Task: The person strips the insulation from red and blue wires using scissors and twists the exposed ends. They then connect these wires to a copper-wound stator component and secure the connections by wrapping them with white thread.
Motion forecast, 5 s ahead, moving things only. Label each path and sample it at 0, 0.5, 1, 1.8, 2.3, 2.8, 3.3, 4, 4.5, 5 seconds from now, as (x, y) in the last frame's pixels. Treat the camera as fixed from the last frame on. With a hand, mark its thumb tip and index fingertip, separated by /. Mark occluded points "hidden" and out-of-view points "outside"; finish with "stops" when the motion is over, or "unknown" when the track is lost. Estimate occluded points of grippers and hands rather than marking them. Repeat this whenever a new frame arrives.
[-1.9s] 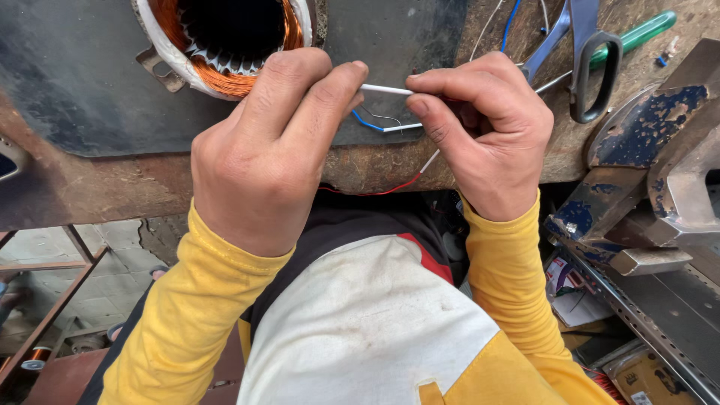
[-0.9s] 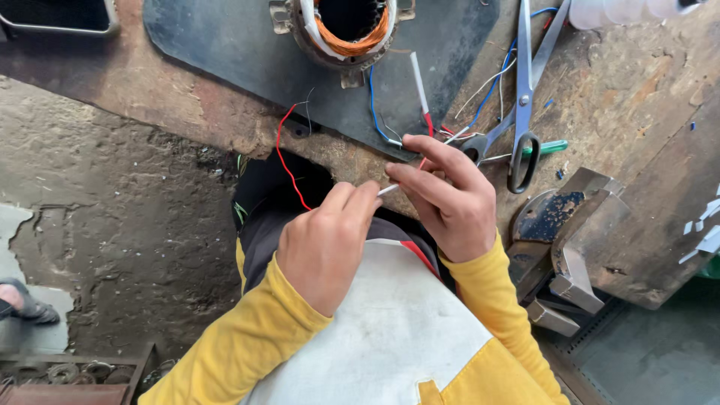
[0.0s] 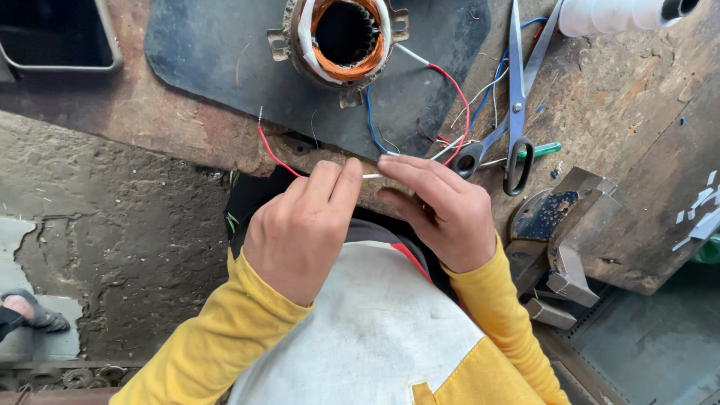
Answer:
red wire with white sleeves: (399, 174) (416, 137) (429, 111) (424, 110) (427, 108) (423, 111) (420, 118) (422, 111) (424, 102) (440, 96)
left hand: (335, 199)/(346, 161) (334, 170)/(349, 124) (298, 119)/(293, 83) (321, 116)/(329, 78) (326, 115)/(325, 95) (323, 127)/(324, 101) (322, 141)/(330, 114) (317, 122)/(316, 104) (322, 113)/(318, 89) (323, 120)/(323, 96)
right hand: (387, 199)/(389, 166) (352, 183)/(360, 110) (350, 142)/(353, 119) (354, 147)/(360, 128) (356, 143)/(366, 126) (351, 143)/(358, 127) (343, 148)/(351, 129) (364, 155)/(372, 139) (361, 149)/(369, 128) (362, 148)/(371, 124)

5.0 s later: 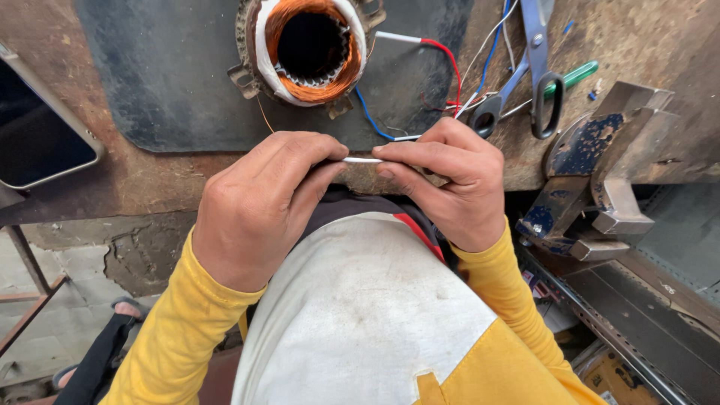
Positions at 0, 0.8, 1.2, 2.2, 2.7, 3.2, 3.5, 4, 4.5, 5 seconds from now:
red wire with white sleeves: (458, 101) (424, 193) (405, 92) (446, 95) (445, 76) (441, 30) outside (497, 52) stops
copper-wound stator: (309, 47) (309, 47) (309, 47) (313, 72) (251, 103) (268, 51) (266, 42) (292, 42) stops
left hand: (337, 169)/(329, 148) (332, 170)/(323, 162) (336, 144)/(319, 140) (323, 136)/(314, 134) (315, 145)/(311, 132) (328, 137)/(316, 131) (329, 127)/(314, 118) (253, 158)/(228, 128) (268, 141)/(260, 86) (343, 175)/(359, 158)
right hand: (383, 169)/(386, 145) (384, 79)/(383, 62) (364, 122)/(358, 99) unknown

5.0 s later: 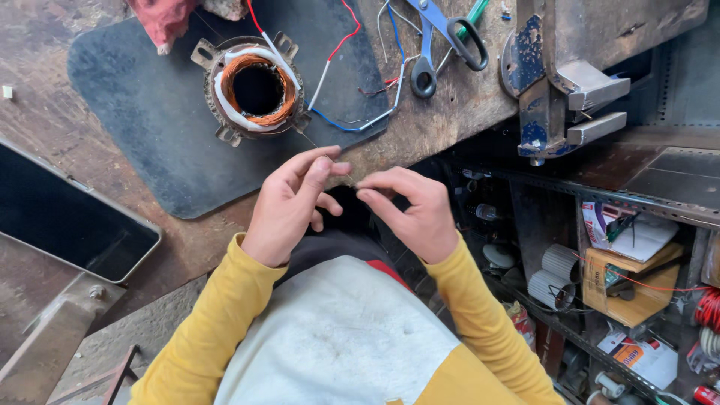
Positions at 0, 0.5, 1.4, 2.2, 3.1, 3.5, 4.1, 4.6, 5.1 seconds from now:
blue wire with white sleeves: (366, 127) (366, 127) (366, 127) (366, 127) (392, 129) (419, 135) (449, 180) (397, 155) (372, 173)
copper-wound stator: (258, 88) (258, 88) (258, 88) (258, 88) (243, 120) (244, 126) stops
left hand: (321, 164)/(332, 152) (279, 176)/(268, 163) (299, 168)/(299, 154) (302, 163)/(301, 150) (224, 145)/(171, 142) (325, 216)/(326, 204) (412, 182)/(415, 167) (312, 264)/(302, 243) (335, 254)/(320, 234)
right hand: (365, 192)/(367, 183) (469, 175)/(464, 164) (351, 143)/(335, 143) (336, 135)/(330, 129) (400, 134)/(393, 114) (427, 137)/(428, 127) (454, 182)/(450, 174) (357, 212)/(345, 190) (351, 230)/(338, 220)

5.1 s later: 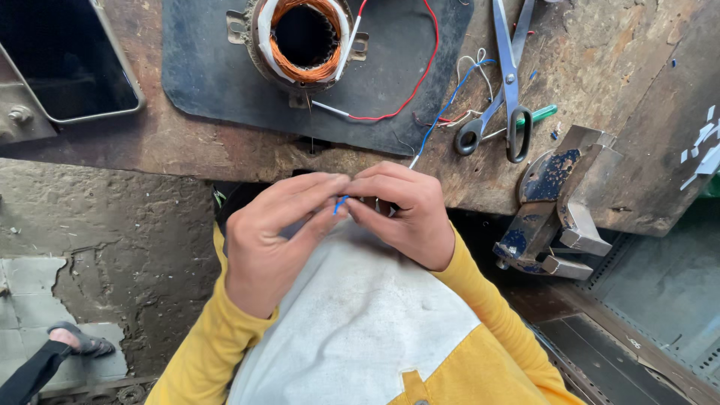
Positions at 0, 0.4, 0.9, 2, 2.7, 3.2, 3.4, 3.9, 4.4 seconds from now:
blue wire with white sleeves: (413, 164) (342, 183) (335, 128) (337, 126) (331, 113) (332, 118) (321, 122) (328, 127) (334, 126)
thin copper wire piece: hidden hidden hidden hidden (346, 117) (341, 122) (339, 124) (336, 124) (331, 117)
left hand: (329, 218)/(329, 189) (297, 183)/(289, 161) (327, 121)/(323, 112) (332, 123)/(333, 113) (331, 120)/(325, 107) (327, 119)/(321, 108) (326, 120)/(318, 109) (325, 123)/(317, 111) (323, 126)/(317, 113)
right hand: (351, 205)/(347, 188) (333, 144)/(323, 123) (354, 139)/(354, 129) (359, 133)/(354, 137) (347, 139)/(351, 126) (346, 122)/(349, 109) (335, 137)/(337, 124) (345, 132)/(346, 120) (342, 120)/(345, 110)

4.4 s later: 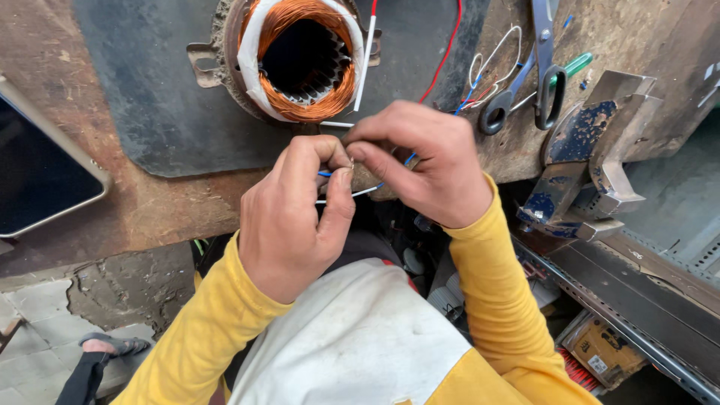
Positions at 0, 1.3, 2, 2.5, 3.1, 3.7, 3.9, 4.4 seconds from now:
blue wire with white sleeves: (369, 190) (416, 166) (417, 167) (434, 171) (373, 210) (371, 210) (359, 212) (359, 218)
thin copper wire piece: (352, 163) hidden hidden hidden hidden hidden (424, 254) (389, 264)
right hand: (364, 160)/(366, 148) (359, 206)/(357, 189) (367, 206)/(367, 189) (360, 203)/(359, 188) (360, 177)/(361, 163) (366, 183)/(369, 172) (364, 198)/(362, 177) (362, 179)/(365, 172)

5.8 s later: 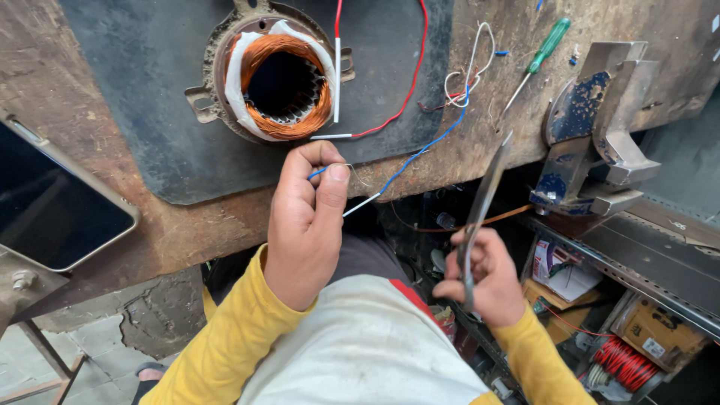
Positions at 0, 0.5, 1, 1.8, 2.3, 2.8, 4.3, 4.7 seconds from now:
blue wire with white sleeves: (377, 196) (375, 188) (390, 195) (382, 202) (496, 185) (487, 186) (350, 146) (355, 144)
blue scissors with black handles: (478, 214) (385, 225) (489, 159) (548, 33) stops
white wire piece: (474, 58) (474, 58) (474, 58) (474, 58) (505, 60) (499, 19) stops
thin copper wire piece: (450, 230) (368, 228) (393, 58) stops
left hand: (341, 170)/(342, 162) (341, 173)/(346, 162) (365, 198)/(356, 160) (319, 225)/(295, 201) (553, 136)/(540, 138) (565, 139)/(535, 102) (369, 116)/(362, 112) (380, 112)/(368, 103)
right hand: (436, 292)/(452, 232) (370, 282)/(387, 211) (433, 207)/(484, 141) (467, 117)/(480, 118) (535, 151)/(532, 144) (553, 158)/(550, 151) (415, 115)/(403, 102) (405, 117)/(396, 110)

